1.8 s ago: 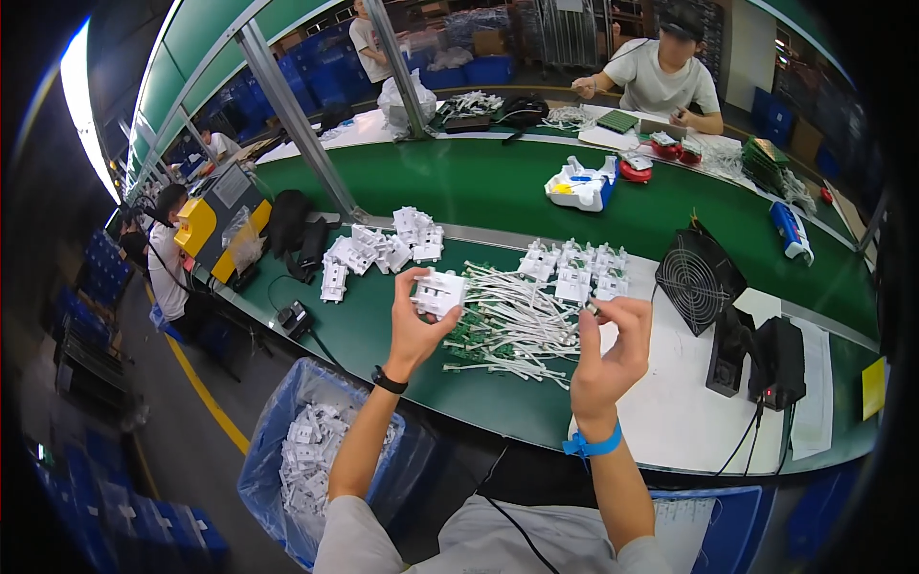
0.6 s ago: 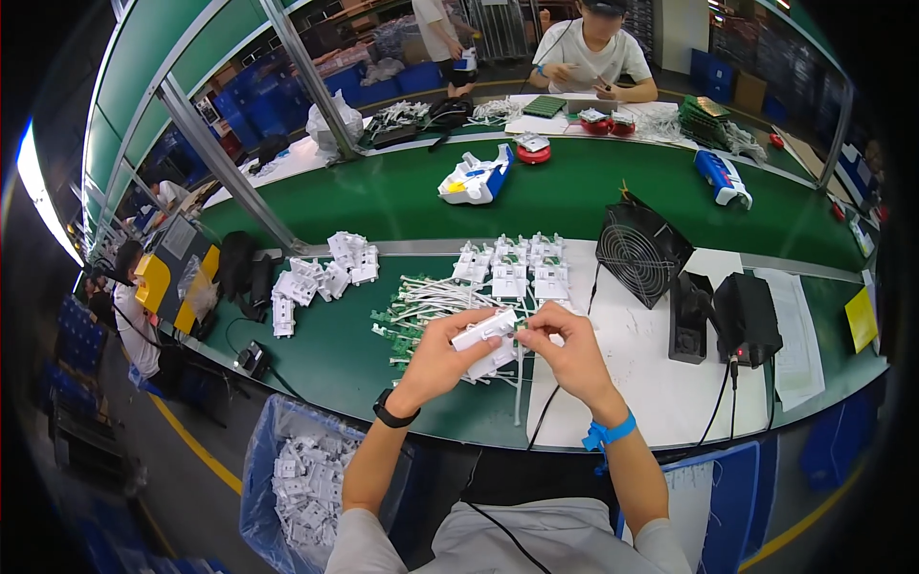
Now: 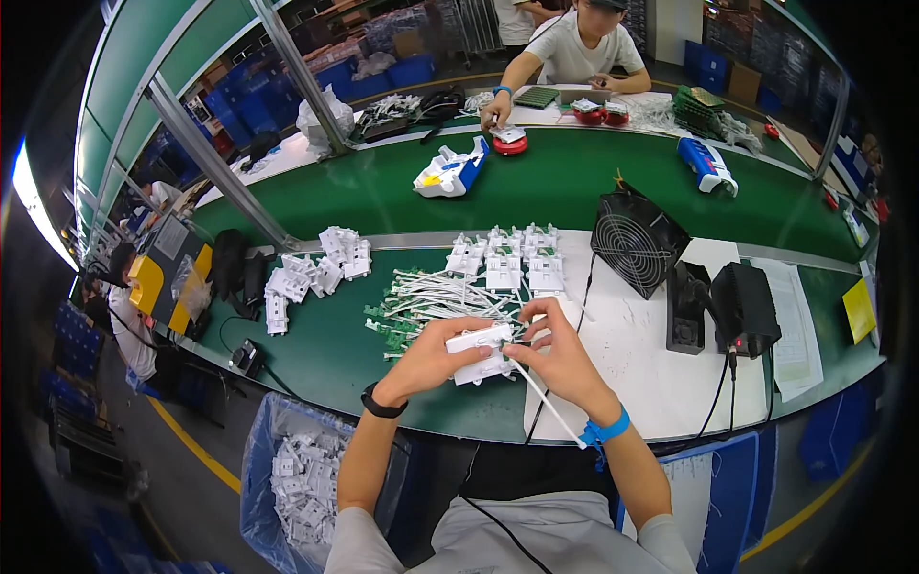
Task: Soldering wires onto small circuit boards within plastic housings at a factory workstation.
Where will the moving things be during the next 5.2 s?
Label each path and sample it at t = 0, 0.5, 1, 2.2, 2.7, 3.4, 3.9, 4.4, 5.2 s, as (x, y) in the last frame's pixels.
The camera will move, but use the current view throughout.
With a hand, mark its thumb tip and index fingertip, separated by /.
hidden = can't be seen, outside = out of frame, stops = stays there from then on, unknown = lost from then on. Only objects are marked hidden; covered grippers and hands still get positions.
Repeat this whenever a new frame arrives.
white plastic housing: (481, 349) (487, 355) (537, 300) (602, 296) (596, 300) stops
small green circuit board with white lead: (508, 342) (506, 340) hidden (605, 285) (603, 295) stops
black soldering iron: (711, 303) (711, 303) (711, 303) (722, 344) (674, 328) (647, 307) (652, 302) (658, 308) (670, 319)
left hand: (490, 352)/(494, 328) (499, 349)/(490, 332) (554, 296)/(546, 290) (603, 290)/(598, 261) (583, 315)/(595, 283) (577, 317)/(597, 300) (579, 317)/(597, 291) (576, 317)/(600, 291) (570, 317)/(598, 293)
right hand: (507, 343)/(515, 332) (516, 335)/(509, 329) (542, 349)/(540, 322) (716, 343)/(719, 336) (664, 329)/(673, 329) (642, 312)/(651, 314) (650, 307)/(654, 311) (655, 311)/(660, 317) (641, 324)/(651, 327)

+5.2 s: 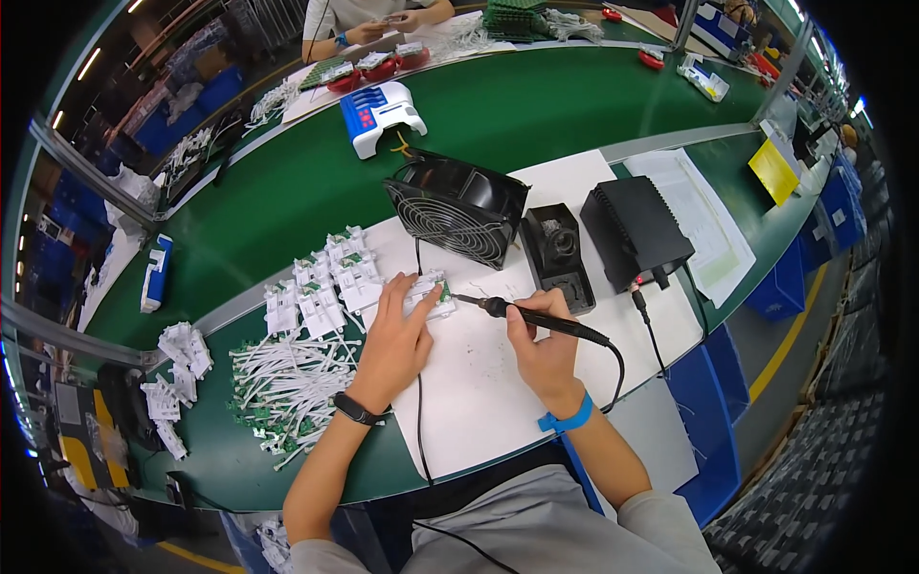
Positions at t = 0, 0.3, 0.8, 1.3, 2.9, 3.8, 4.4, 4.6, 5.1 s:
white plastic housing: (431, 296) (430, 299) (430, 297) (431, 295) (454, 283) stops
small green circuit board with white lead: (444, 290) (443, 293) (443, 292) (442, 292) (458, 264) stops
black soldering iron: (531, 316) (530, 315) (531, 312) (536, 312) (514, 299) (512, 296) (513, 291) (519, 293) (527, 298)
right hand: (503, 311)/(518, 308) (503, 308)/(517, 306) (509, 307)/(519, 306) (512, 305)/(523, 305) (493, 294)/(502, 290) (493, 291)/(503, 292) (498, 283)/(505, 287) (508, 282)/(515, 289) (514, 287)/(521, 290)

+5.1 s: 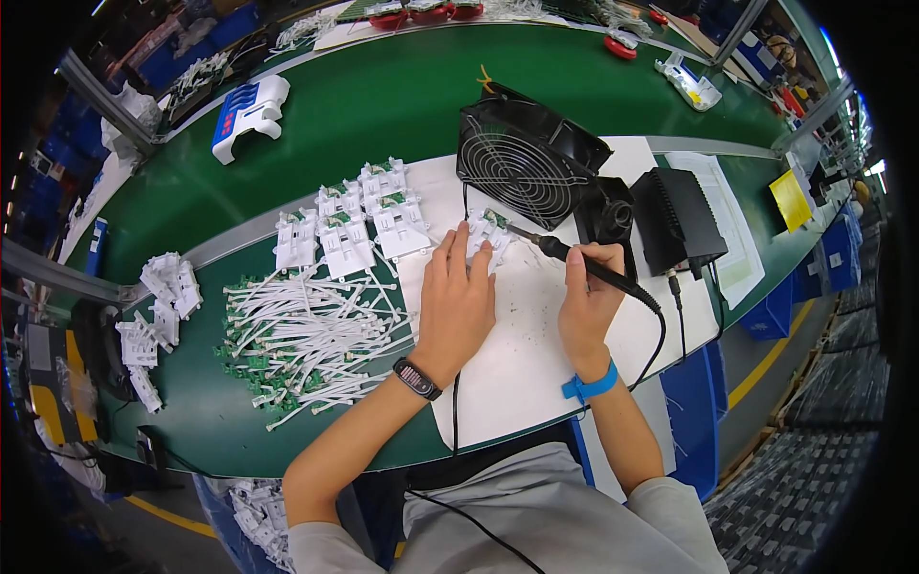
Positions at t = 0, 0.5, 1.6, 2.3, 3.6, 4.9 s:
white plastic housing: (488, 237) (489, 237) (490, 237) (501, 233) (406, 241) (406, 241)
small green circuit board with white lead: (494, 218) (496, 219) (496, 220) (509, 216) (399, 218) (399, 218)
black soldering iron: (583, 263) (586, 262) (673, 252) (649, 229) (638, 225) (645, 221)
left hand: (485, 277)/(485, 244) (485, 278)/(486, 244) (486, 278)/(484, 245) (502, 275)/(495, 240) (209, 262)/(186, 253) (218, 304)/(192, 287)
right hand: (571, 249)/(577, 253) (578, 247)/(582, 254) (665, 236)/(668, 244) (621, 229)/(643, 204) (615, 254)/(626, 228) (286, 357)/(279, 346)

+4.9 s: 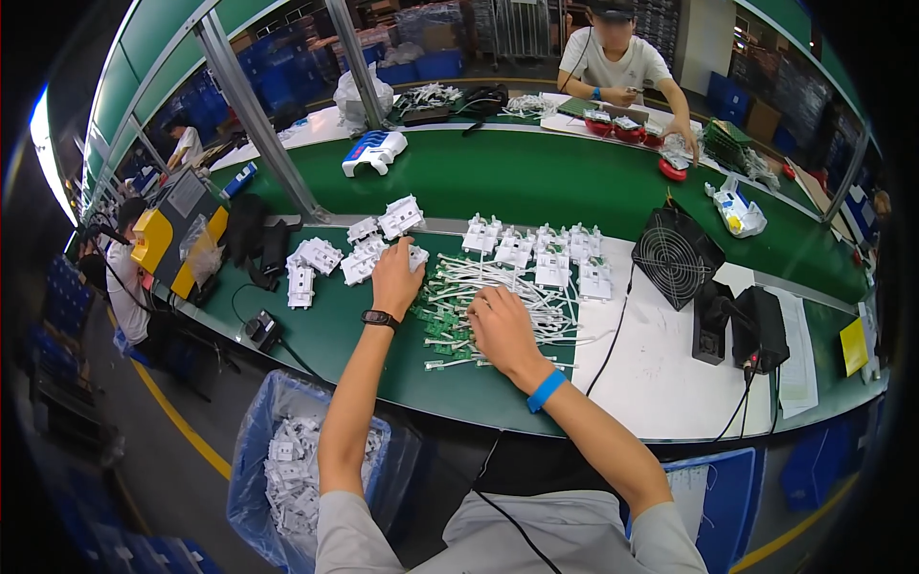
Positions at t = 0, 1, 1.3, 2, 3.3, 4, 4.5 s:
white plastic housing: (401, 217) (410, 208) (434, 183) (407, 196) (585, 266) (590, 286) (593, 292)
small green circuit board with white lead: hidden hidden hidden (511, 310) (597, 263) (602, 283) (610, 291)
left hand: (419, 265)/(408, 240) (412, 198)/(415, 194) (432, 198)/(433, 174) (412, 207)/(406, 181) (577, 280)/(598, 231) (594, 314)/(603, 258) (604, 296)/(610, 269)
right hand: (472, 320)/(472, 310) (513, 297)/(513, 292) (502, 331)/(504, 323) (507, 315)/(513, 305) (600, 264)/(595, 269) (600, 286)/(595, 292) (617, 289)/(609, 296)

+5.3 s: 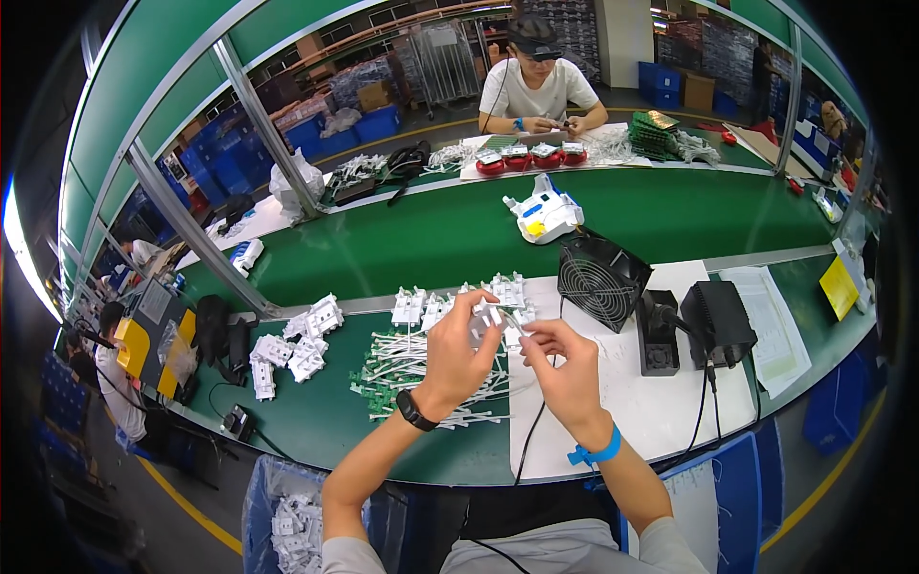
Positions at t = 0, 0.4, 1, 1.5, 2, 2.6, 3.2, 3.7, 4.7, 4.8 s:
black soldering iron: (685, 327) (685, 327) (685, 327) (685, 328) (693, 328) (686, 331) (698, 332) (699, 333) (713, 378) (707, 384)
white plastic housing: (485, 320) (488, 320) (519, 335) (528, 355) (529, 360) (531, 361) (544, 363) (540, 364) (545, 375) (546, 371)
small green circuit board with white lead: (501, 316) (515, 323) (532, 332) (538, 348) (541, 357) (545, 355) (558, 357) (555, 358) (561, 369) (563, 366)
left hand: (493, 320)/(487, 298) (499, 319)/(489, 303) (526, 340)/(526, 307) (532, 357)/(537, 322) (532, 364)/(539, 331) (537, 361)/(545, 327) (550, 362)/(559, 333) (546, 363)/(555, 334) (552, 372)/(553, 350) (555, 368)/(554, 350)
right hand: (523, 342)/(526, 328) (515, 363)/(501, 341) (627, 339)/(631, 345) (665, 318)/(676, 310) (672, 316)/(676, 315) (664, 315)/(674, 320) (679, 318)/(678, 318) (684, 319)/(683, 318) (705, 355)/(704, 361) (702, 363)/(702, 368)

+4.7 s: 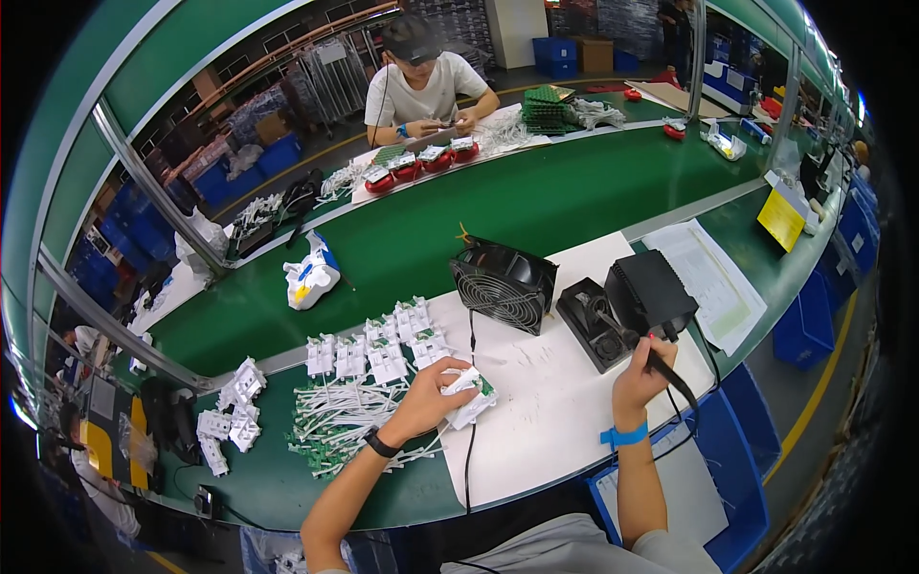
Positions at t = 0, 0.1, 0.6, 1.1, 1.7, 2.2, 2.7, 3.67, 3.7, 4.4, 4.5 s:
black soldering iron: (655, 360) (650, 368) (636, 377) (631, 372) (584, 371) (581, 369) (587, 366) (585, 375) stops
white plastic housing: (468, 396) (469, 391) (488, 371) (503, 369) (501, 383) stops
small green circuit board with white lead: (484, 386) (486, 382) (501, 365) (510, 361) (510, 376) stops
left hand: (475, 392)/(471, 368) (477, 387)/(473, 367) (492, 368)/(486, 341) (500, 390)/(500, 350) (491, 405)/(508, 381) (492, 404)/(509, 381) (492, 404)/(508, 372) stops
right hand: (641, 336)/(641, 341) (639, 345)/(641, 350) (617, 355)/(621, 355) (618, 354)/(616, 358) (570, 367)/(575, 369) (568, 365)/(573, 368) (576, 357)/(582, 364) (568, 369)/(577, 376) stops

